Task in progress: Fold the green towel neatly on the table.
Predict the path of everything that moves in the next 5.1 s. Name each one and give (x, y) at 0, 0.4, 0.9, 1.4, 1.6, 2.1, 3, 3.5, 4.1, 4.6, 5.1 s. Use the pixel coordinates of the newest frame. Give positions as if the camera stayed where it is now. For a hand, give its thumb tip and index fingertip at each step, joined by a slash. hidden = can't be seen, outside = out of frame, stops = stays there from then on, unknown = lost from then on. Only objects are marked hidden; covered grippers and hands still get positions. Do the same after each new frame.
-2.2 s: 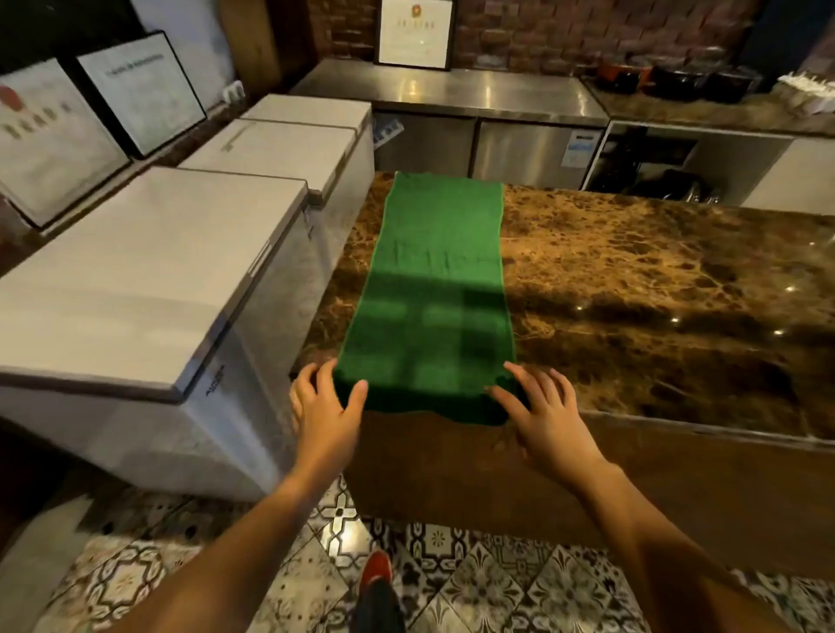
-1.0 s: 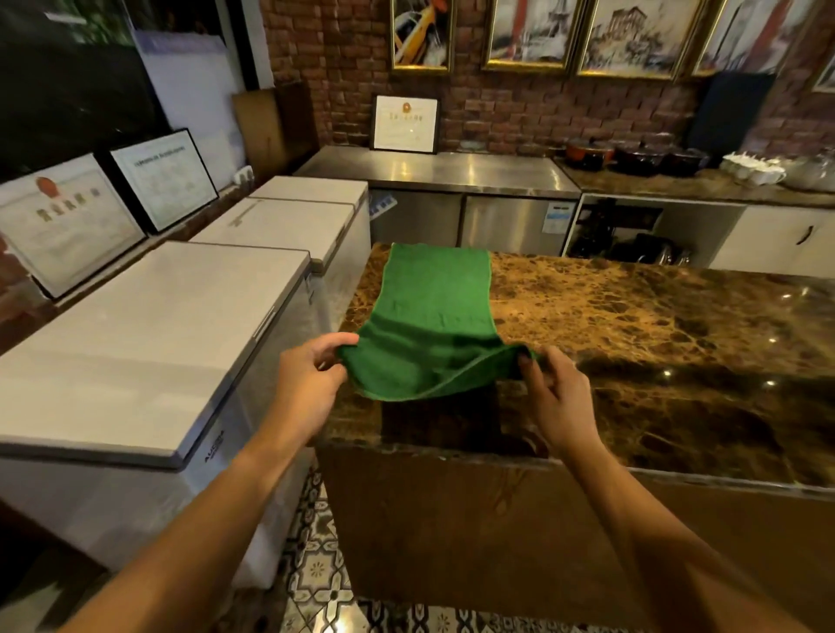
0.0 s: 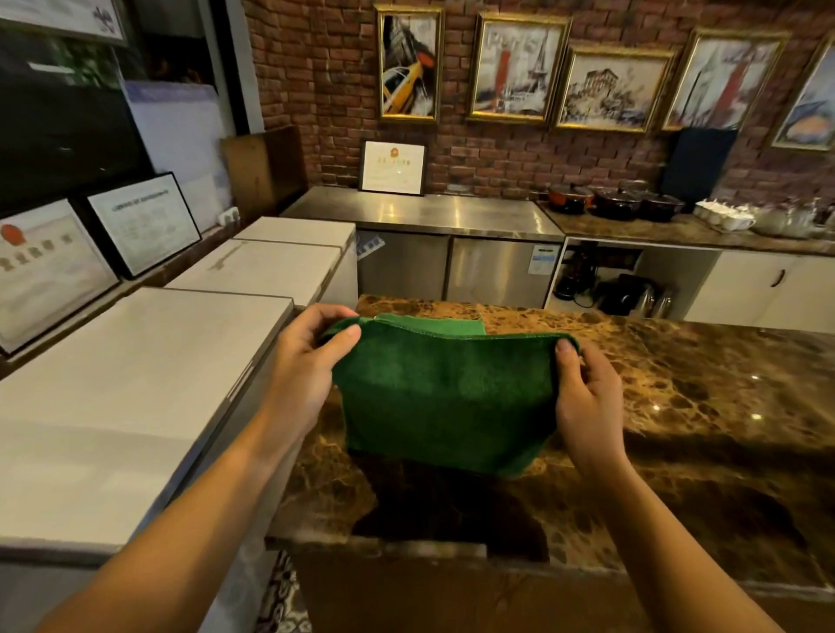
green towel: (447, 394) (430, 391) (429, 388) (429, 398) (429, 402) (428, 376) (425, 373) (425, 352) (429, 368) stops
left hand: (358, 327)/(359, 321) (349, 278)/(355, 290) (372, 271)/(369, 284) (385, 284)/(381, 295) (393, 303)/(387, 304) (412, 401)/(411, 383) (352, 417)/(350, 421) (353, 340)/(349, 342) (376, 313)/(374, 314) (423, 368)/(417, 343) (373, 372)/(373, 372)
right hand: (563, 339)/(546, 353) (519, 307)/(513, 312) (495, 293)/(491, 304) (482, 306)/(485, 319) (474, 317)/(484, 318) (439, 379)/(446, 374) (495, 436)/(495, 434) (504, 343)/(498, 347) (487, 321)/(490, 323) (440, 355)/(448, 342) (468, 366)/(495, 391)

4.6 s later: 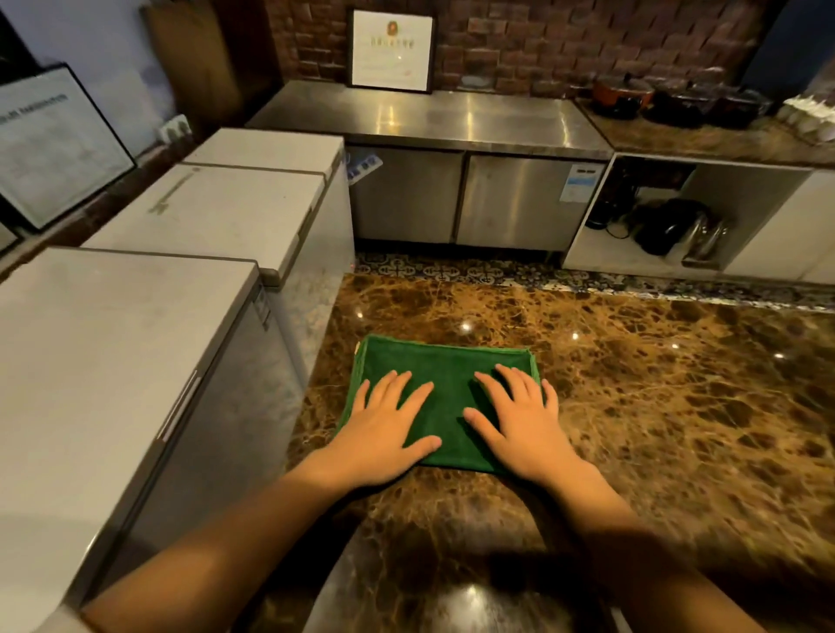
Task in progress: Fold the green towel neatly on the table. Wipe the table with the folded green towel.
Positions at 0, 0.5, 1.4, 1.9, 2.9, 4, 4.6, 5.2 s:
green towel: (444, 399) (447, 407) (443, 483) (439, 472) (409, 521) outside outside outside
left hand: (440, 441)/(429, 382) (358, 448)/(360, 440) (493, 363)/(472, 402) (420, 435)/(422, 373) (346, 500)/(353, 453) outside/(194, 603) outside/(368, 597) outside/(367, 584)
right hand: (467, 412)/(478, 377) (515, 436)/(556, 474) (483, 461)/(502, 455) (392, 552)/(385, 515) (370, 511)/(394, 445) outside/(229, 624) outside/(590, 555) outside

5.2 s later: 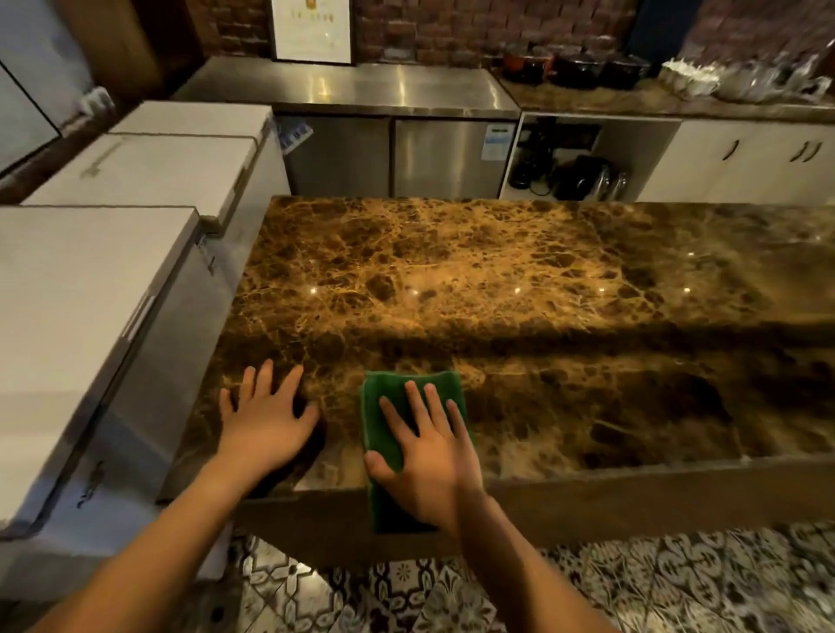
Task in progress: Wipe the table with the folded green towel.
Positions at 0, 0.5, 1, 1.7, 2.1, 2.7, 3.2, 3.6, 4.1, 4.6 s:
green towel: (415, 448) (640, 403) (500, 396) (697, 386) (642, 356) (790, 399) (688, 398) (806, 416) (764, 328) outside
left hand: (311, 398)/(296, 362) (476, 413)/(442, 370) (466, 411)/(440, 387) (597, 399)/(566, 355) (591, 399)/(559, 360) (602, 397)/(558, 360) (598, 398)/(556, 361) (738, 395)/(691, 356) (744, 394)/(691, 353) (747, 392)/(691, 357)
right hand: (369, 452)/(384, 392) (601, 389)/(615, 352) (464, 391)/(460, 350) (662, 375)/(664, 339) (609, 356)/(606, 321) (762, 384)/(750, 350) (659, 395)/(640, 354) (776, 409)/(768, 366) (736, 322)/(736, 293) outside

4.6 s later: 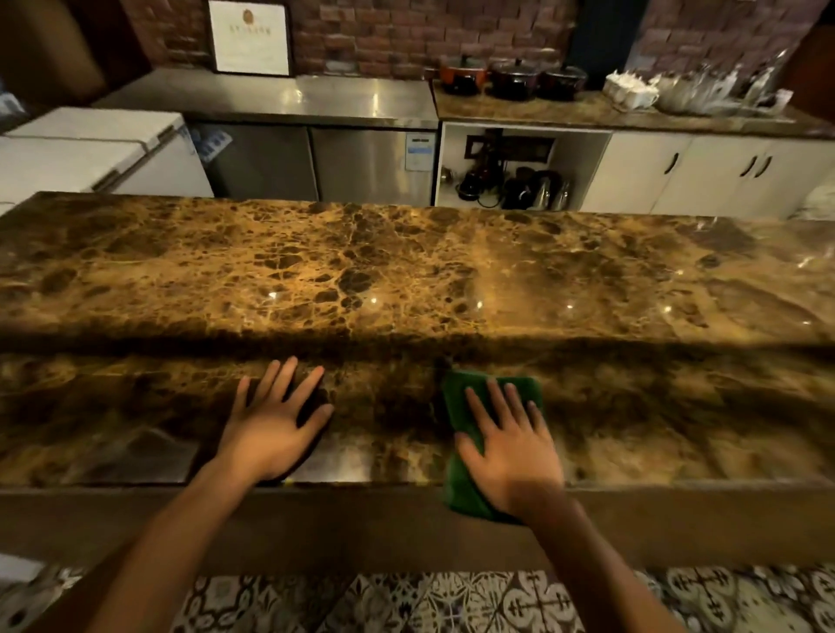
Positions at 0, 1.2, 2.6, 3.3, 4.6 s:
green towel: (496, 444) (627, 440) (733, 377) outside outside
left hand: (325, 404)/(318, 365) (532, 415)/(506, 374) (663, 405)/(639, 362) (660, 406)/(633, 368) (823, 410)/(778, 370)
right hand: (461, 432)/(473, 383) (595, 427)/(608, 380) (697, 365)/(706, 335) (824, 425)/(818, 381) outside

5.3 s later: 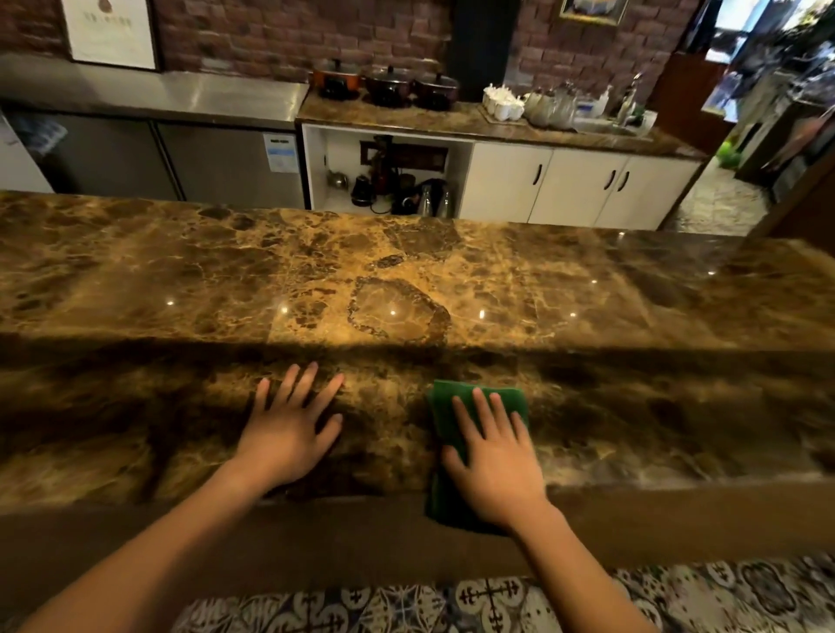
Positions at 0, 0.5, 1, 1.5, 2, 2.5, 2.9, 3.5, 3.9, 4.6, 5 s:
green towel: (478, 453) (550, 375) (496, 442) (660, 426) (572, 429) (743, 434) (695, 374) (791, 455) (787, 391) (817, 430) outside
left hand: (338, 415)/(337, 372) (339, 415)/(338, 370) (365, 415)/(359, 382) (484, 430)/(455, 399) (482, 428)/(453, 400) (584, 424)/(561, 384) (581, 423)/(560, 384) (599, 419)/(564, 389) (693, 415)/(651, 377) (758, 404)/(708, 371) (759, 407)/(713, 372)
right hand: (448, 446)/(461, 393) (517, 364)/(534, 335) (465, 432)/(473, 385) (629, 405)/(642, 371) (541, 425)/(539, 376) (717, 415)/(718, 377) (664, 370)/(668, 340) (761, 439)/(764, 399) (756, 375)/(762, 346) (794, 422)/(774, 380) (831, 372)/(834, 347)

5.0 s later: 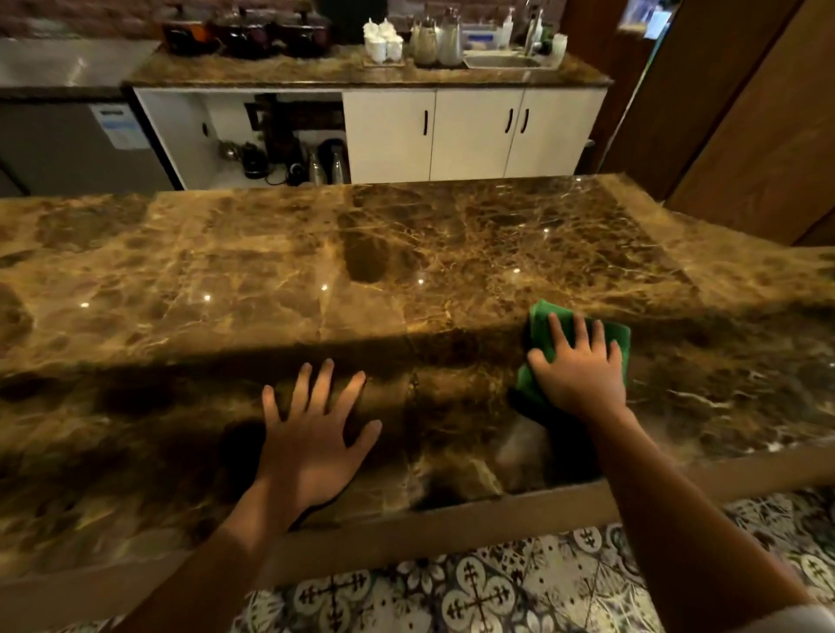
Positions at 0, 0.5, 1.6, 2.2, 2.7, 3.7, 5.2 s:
green towel: (571, 363) (521, 447) (659, 418) (657, 401) (751, 355) (773, 332) (676, 339)
left hand: (374, 419)/(357, 371) (371, 422)/(355, 372) (544, 413)/(509, 362) (554, 418)/(517, 365) (592, 376)/(546, 339) (587, 375)/(544, 331) (645, 337)/(591, 299)
right hand: (533, 351)/(556, 316) (487, 443)/(490, 386) (628, 421)/(624, 364) (628, 401)/(612, 351) (719, 342)/(724, 303) (747, 319)/(751, 288) (660, 345)/(631, 306)

